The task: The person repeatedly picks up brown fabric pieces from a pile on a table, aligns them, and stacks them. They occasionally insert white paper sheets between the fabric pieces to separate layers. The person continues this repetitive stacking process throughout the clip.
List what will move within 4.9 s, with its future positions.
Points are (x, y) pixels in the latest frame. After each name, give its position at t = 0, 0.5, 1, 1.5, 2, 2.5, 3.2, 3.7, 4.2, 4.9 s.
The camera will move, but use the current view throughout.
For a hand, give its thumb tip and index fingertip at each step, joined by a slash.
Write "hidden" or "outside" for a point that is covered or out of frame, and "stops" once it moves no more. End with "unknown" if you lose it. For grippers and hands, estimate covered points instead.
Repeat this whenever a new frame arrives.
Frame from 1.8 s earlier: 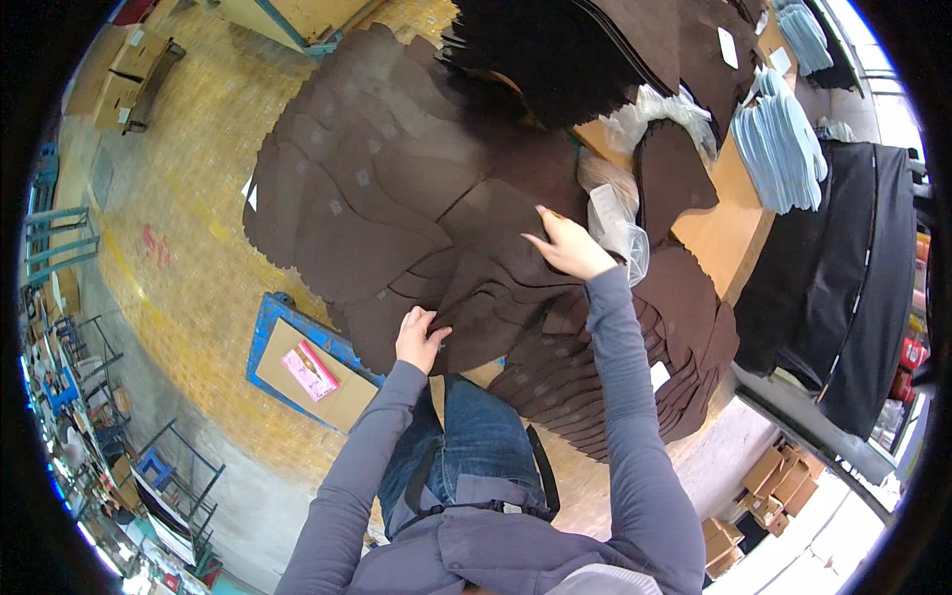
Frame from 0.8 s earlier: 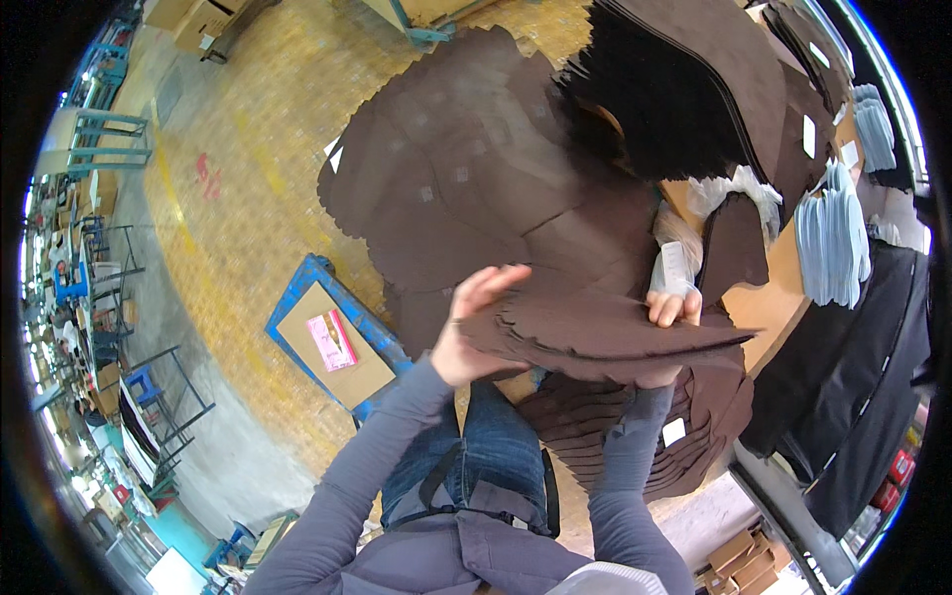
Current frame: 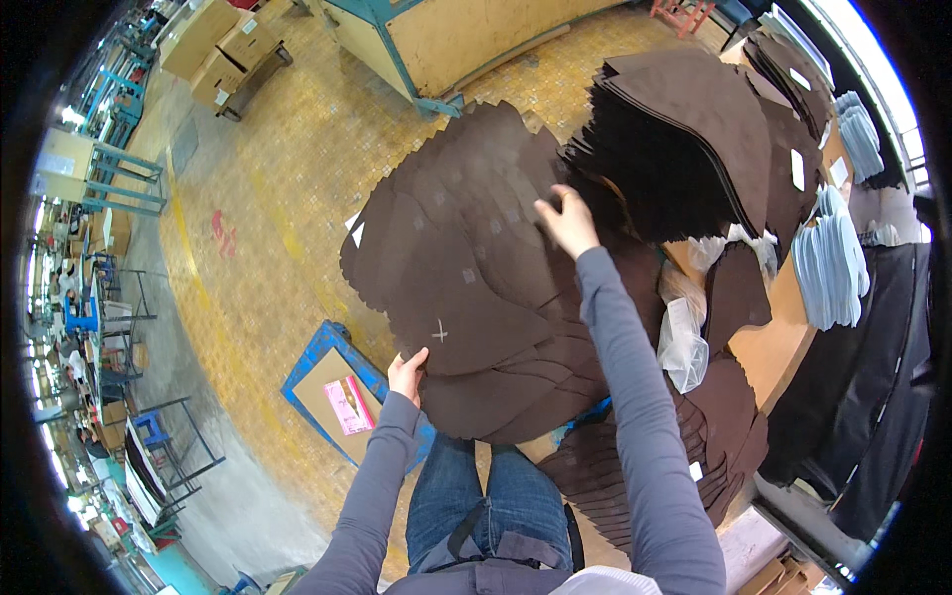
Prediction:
bunch of brown fabric pieces with chalk cross: (482, 283) (492, 266) (509, 292) (555, 303) (612, 382) (563, 372) (517, 316) (562, 345) (577, 322) (737, 301)
left hand: (427, 351)/(415, 339) (422, 332)/(405, 321) (453, 333)/(412, 312) (512, 328)/(477, 290) (529, 381)/(520, 311) (516, 365)/(527, 340) (496, 335)/(452, 283) (545, 384)/(504, 305) (514, 358)/(534, 337) (454, 344)/(459, 336)
right hand: (535, 210)/(557, 188) (571, 205)/(586, 158) (612, 245)/(602, 241) (567, 325)/(578, 298) (652, 351)/(646, 322) (652, 376)/(657, 335) (554, 336)/(555, 313) (669, 339)/(655, 319) (609, 359)/(638, 328) (781, 303)/(798, 284)

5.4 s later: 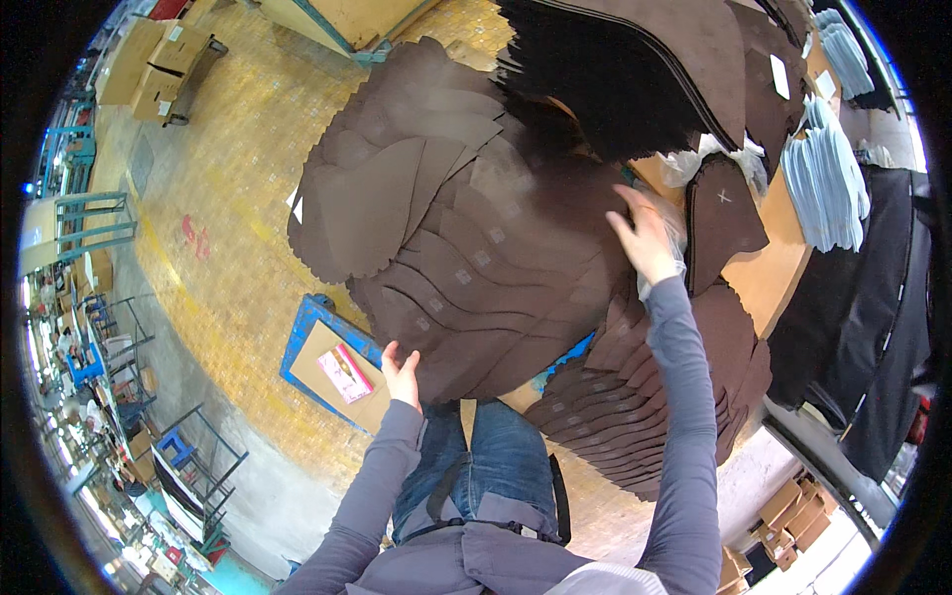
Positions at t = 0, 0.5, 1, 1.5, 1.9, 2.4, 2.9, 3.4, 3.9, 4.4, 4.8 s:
bunch of brown fabric pieces: (483, 275) (464, 284) (444, 320) (524, 351) (725, 243) (716, 216) stops
bunch of brown fabric pieces: (379, 186) (379, 186) (379, 186) (379, 186) (379, 186) (379, 186) (395, 167) (402, 165) (383, 190) (461, 307) (451, 297)
left hand: (415, 351)/(396, 339) (419, 355)/(405, 352) (450, 359)/(423, 335) (481, 409)/(458, 348) (468, 348)/(470, 332) (374, 303)/(365, 293) (392, 264)/(345, 244) (370, 228)/(351, 210) (360, 226)/(359, 206) (376, 344)/(392, 346) (425, 347)/(394, 336)
right hand: (617, 213)/(623, 186) (537, 184)/(564, 161) (475, 357)/(491, 318) (568, 329)/(598, 283) (775, 274)/(769, 265) (704, 221)/(731, 232) (445, 78)/(478, 65) (437, 90)/(471, 67) (411, 210)/(438, 155) (462, 335)/(468, 272) (416, 269)/(404, 241)

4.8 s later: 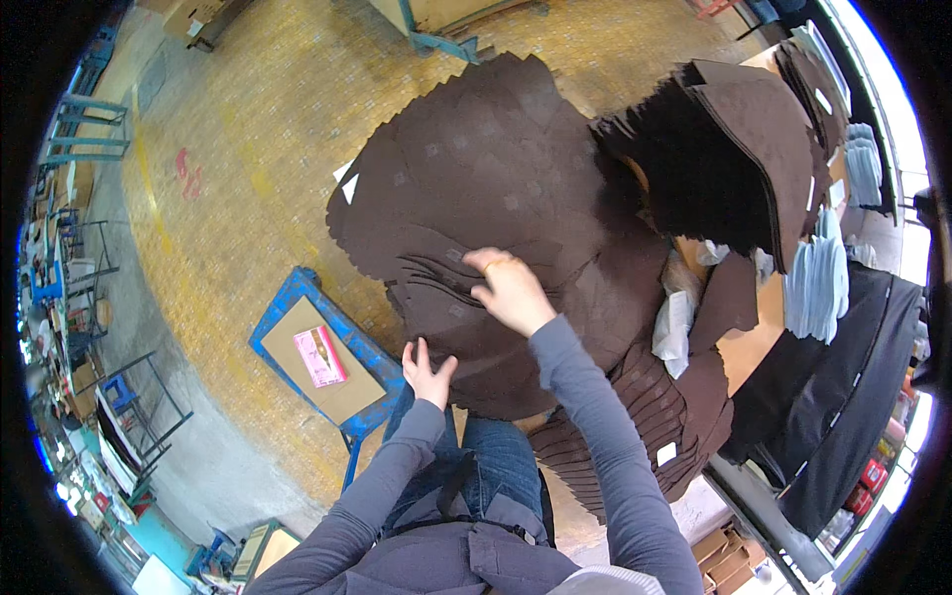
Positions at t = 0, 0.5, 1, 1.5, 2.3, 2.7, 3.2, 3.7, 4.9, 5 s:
bunch of brown fabric pieces: (498, 320) (514, 300) (531, 287) (554, 269) (602, 300) (599, 354) (642, 377) (660, 371) (739, 311) (733, 307)
left hand: (448, 357)/(414, 339) (448, 326)/(428, 312) (457, 313)/(440, 304) (504, 276)/(494, 258) (524, 281)/(501, 243) (550, 364)/(553, 316) (528, 332)/(559, 285) (602, 317)/(630, 269) (541, 334)/(544, 304) (496, 328)/(497, 308)
right hand: (477, 286)/(472, 255) (588, 160)/(611, 160) (603, 220)/(590, 206) (610, 233)/(605, 200) (607, 329)/(625, 302) (588, 380)/(606, 357) (660, 386)/(674, 362) (697, 372)/(710, 351) (747, 340)/(755, 335) (735, 330)/(750, 347)

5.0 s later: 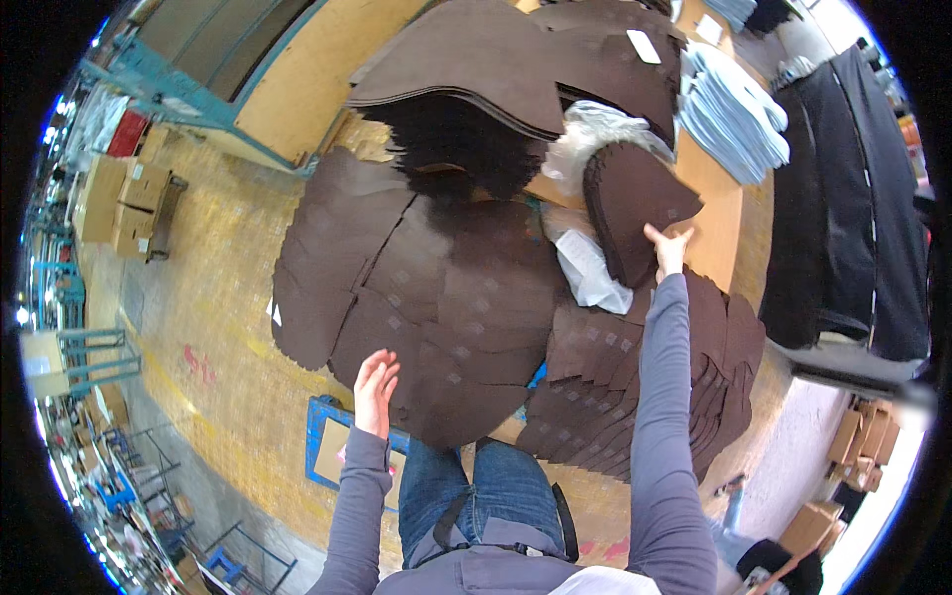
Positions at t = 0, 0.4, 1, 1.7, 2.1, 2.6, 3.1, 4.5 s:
bunch of brown fabric pieces: (483, 320) (480, 334) (471, 344) (488, 365) (489, 369) (652, 198) (609, 199) (609, 199)
bunch of brown fabric pieces: (399, 297) (399, 297) (399, 297) (399, 297) (399, 297) (399, 297) (398, 316) (471, 372)
left hand: (386, 367)/(387, 352) (438, 420)/(411, 403) (468, 380)/(456, 371) (459, 371)/(447, 352) (366, 373)/(435, 334) (357, 380)/(364, 372) (378, 387)/(353, 380) (343, 350)/(372, 325)
right hand: (649, 224)/(690, 226) (519, 249)/(532, 229) (514, 310)/(527, 297) (528, 380)/(533, 355) (554, 361)/(556, 318) (670, 213)/(669, 206) (465, 238)/(472, 211) (488, 370)/(496, 345)

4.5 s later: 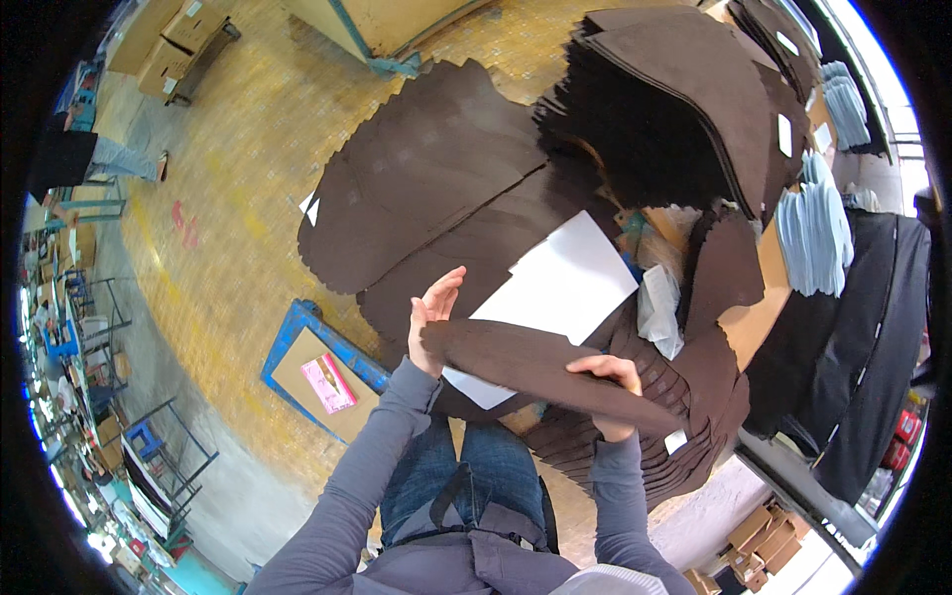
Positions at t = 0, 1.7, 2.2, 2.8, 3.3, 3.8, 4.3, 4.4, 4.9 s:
bunch of brown fabric pieces: (547, 369) (727, 277) stops
bunch of brown fabric pieces: (409, 171) (407, 189) (398, 183) (396, 196) (418, 225) (595, 228) (621, 333) (584, 318) (757, 300)
left hand: (414, 293)/(453, 275) (336, 252)/(328, 249) (337, 245)/(332, 239) (347, 239)/(340, 230) (362, 245)/(338, 233) (479, 312)/(453, 256) (554, 387)/(550, 320) (554, 381)/(540, 317) (534, 375)/(543, 341)
right hand: (574, 379)/(590, 357) (492, 110)/(518, 103) (478, 124)/(484, 115) (436, 189)/(445, 158) (437, 215)/(464, 204) (613, 265)/(645, 236) (649, 321)/(630, 292) (620, 310)/(608, 279) (771, 331)/(776, 323)

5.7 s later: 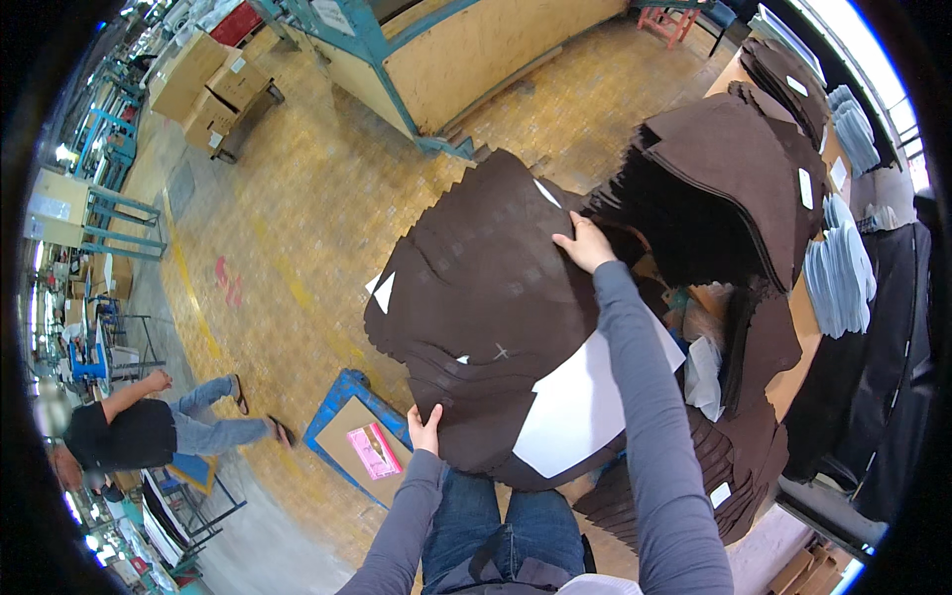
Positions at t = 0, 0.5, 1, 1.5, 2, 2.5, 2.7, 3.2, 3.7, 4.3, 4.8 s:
bunch of brown fabric pieces: (498, 357) (531, 351) (535, 364) (568, 380) (571, 386) (566, 386) (606, 381) (551, 372) (591, 415) (761, 339) (757, 331)
single brown fabric piece: hidden hidden hidden (472, 399) (473, 383) (445, 361) (541, 399) hidden hidden hidden hidden
left hand: (441, 405)/(423, 398) (485, 385)/(475, 376) (496, 374)/(474, 355) (435, 422)/(433, 420) (456, 414)/(447, 403) (358, 394)/(358, 380) (461, 366)/(455, 344) (496, 376)/(497, 364) (468, 385)/(514, 367) (464, 368)/(472, 363) (356, 305)/(352, 305)
right hand: (557, 236)/(578, 210) (565, 308)/(583, 282) (559, 375)/(574, 332) (603, 396)/(611, 372) (614, 396)/(617, 379) (622, 385)/(615, 383) (636, 389)/(623, 391) (562, 405)/(572, 387) (619, 430)/(632, 398) (787, 354)/(806, 363) (593, 278)/(600, 265)

